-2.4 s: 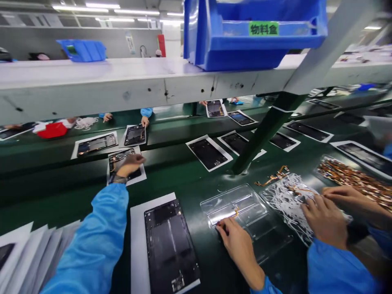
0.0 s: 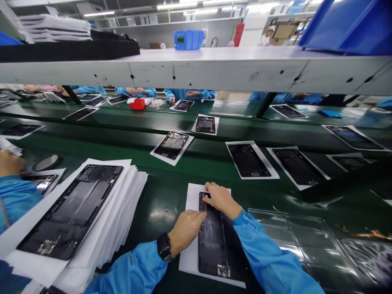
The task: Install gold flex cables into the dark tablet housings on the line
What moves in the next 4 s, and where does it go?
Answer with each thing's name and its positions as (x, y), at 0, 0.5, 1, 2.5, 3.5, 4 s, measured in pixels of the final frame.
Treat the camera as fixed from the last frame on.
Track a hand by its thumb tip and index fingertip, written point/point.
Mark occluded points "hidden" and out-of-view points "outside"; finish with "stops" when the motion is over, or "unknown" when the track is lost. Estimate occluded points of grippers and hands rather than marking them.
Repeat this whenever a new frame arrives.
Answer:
left hand: (203, 220)/(207, 220) (206, 223)/(210, 221) (206, 224)/(209, 221) (201, 236)/(205, 211) (201, 234)/(204, 210) (201, 237)/(204, 210)
right hand: (206, 198)/(207, 189) (205, 197)/(209, 189) (205, 197)/(209, 189) (207, 227)/(206, 229) (204, 227)/(202, 229) (207, 227)/(205, 229)

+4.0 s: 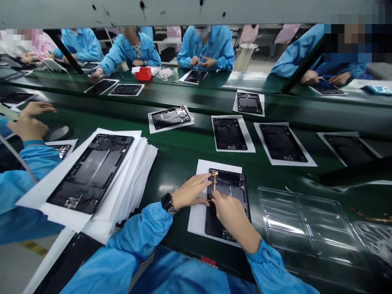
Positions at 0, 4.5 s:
dark tablet housing on white sheet: (229, 134) (204, 128)
left hand: (209, 207)/(214, 184) (211, 147)/(210, 145)

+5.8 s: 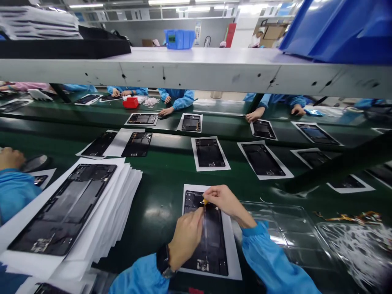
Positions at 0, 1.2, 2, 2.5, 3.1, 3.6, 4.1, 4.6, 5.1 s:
gold flex cable: (205, 203) (191, 203) (191, 204) (191, 204) (191, 202) (190, 204) stops
left hand: (201, 218)/(206, 208) (189, 219)/(192, 217) (189, 222)/(192, 220) (190, 222)/(192, 221) (186, 224)/(192, 220) (187, 231)/(191, 203) (187, 235)/(189, 204) (187, 236)/(190, 203) (187, 233)/(190, 203)
right hand: (203, 194)/(203, 197) (190, 198)/(193, 191) (191, 197)/(194, 191) (191, 197)/(194, 191) (202, 202)/(199, 204) (194, 223)/(190, 227) (191, 223)/(189, 222) stops

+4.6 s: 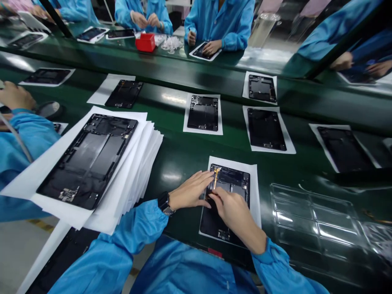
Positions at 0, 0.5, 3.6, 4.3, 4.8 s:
dark tablet housing on white sheet: (203, 113) (203, 113) (223, 196) stops
left hand: (211, 207)/(219, 177) (212, 204)/(220, 177) (218, 184)/(215, 184) (226, 160)/(224, 162) (227, 158)/(224, 161)

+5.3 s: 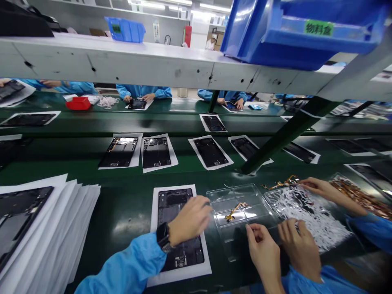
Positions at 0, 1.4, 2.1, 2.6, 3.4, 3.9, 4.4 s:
gold flex cable: (236, 212) (188, 213) (165, 199) (164, 199) (164, 204) stops
left hand: (208, 215)/(212, 210) (184, 230)/(187, 240) (160, 220)/(163, 217) (158, 213)/(162, 208) (160, 219)/(164, 218) (160, 217)/(164, 216) (163, 223)/(167, 219)
right hand: (245, 225)/(248, 228) (192, 208)/(192, 210) (162, 188)/(166, 193) (165, 190)/(167, 194) (164, 195)/(167, 192) (164, 198)/(167, 191) (165, 197)/(170, 189)

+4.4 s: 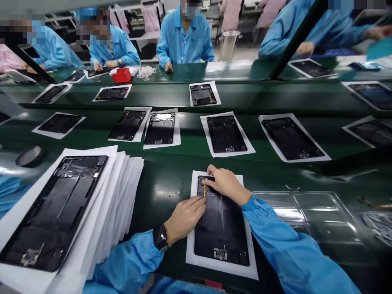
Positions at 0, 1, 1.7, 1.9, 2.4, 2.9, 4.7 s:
left hand: (203, 210)/(207, 206) (208, 213)/(207, 209) (199, 219)/(204, 193) (197, 221)/(201, 193) stops
right hand: (204, 181)/(209, 174) (205, 178)/(210, 174) (210, 210)/(207, 212) (208, 213)/(205, 214) stops

